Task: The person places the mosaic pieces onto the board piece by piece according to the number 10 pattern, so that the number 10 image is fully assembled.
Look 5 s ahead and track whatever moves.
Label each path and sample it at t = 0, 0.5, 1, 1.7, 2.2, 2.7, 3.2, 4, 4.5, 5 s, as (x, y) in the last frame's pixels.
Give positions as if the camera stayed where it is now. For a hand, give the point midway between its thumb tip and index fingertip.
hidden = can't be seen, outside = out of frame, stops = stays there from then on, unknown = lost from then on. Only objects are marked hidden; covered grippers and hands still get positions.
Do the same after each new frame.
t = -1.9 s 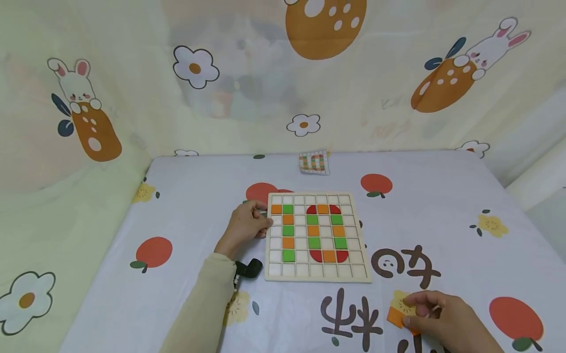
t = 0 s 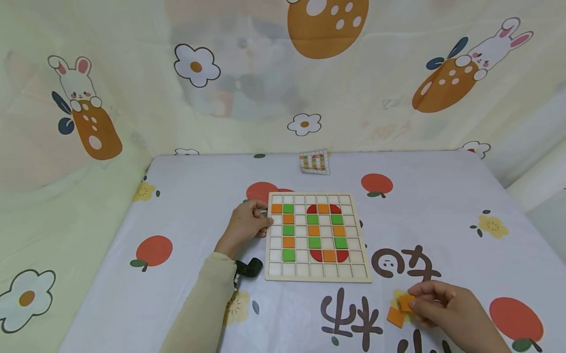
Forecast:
orange square mosaic tile: (407, 302) (365, 276) (329, 258) (305, 252) (303, 254) stops
right hand: (412, 294) (372, 268) (338, 251) (315, 245) (312, 246) (312, 248) (312, 247) (381, 276) (400, 304) (397, 310)

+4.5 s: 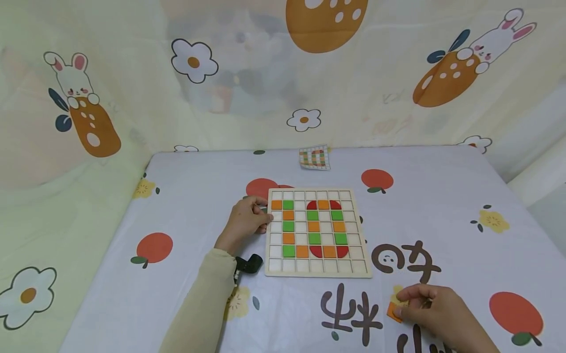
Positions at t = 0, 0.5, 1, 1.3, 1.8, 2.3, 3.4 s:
orange square mosaic tile: (395, 312) (394, 311) (365, 290) (335, 270) (293, 255) (282, 252) hidden
right hand: (400, 300) (396, 306) (373, 282) (343, 261) (302, 249) (293, 245) unknown

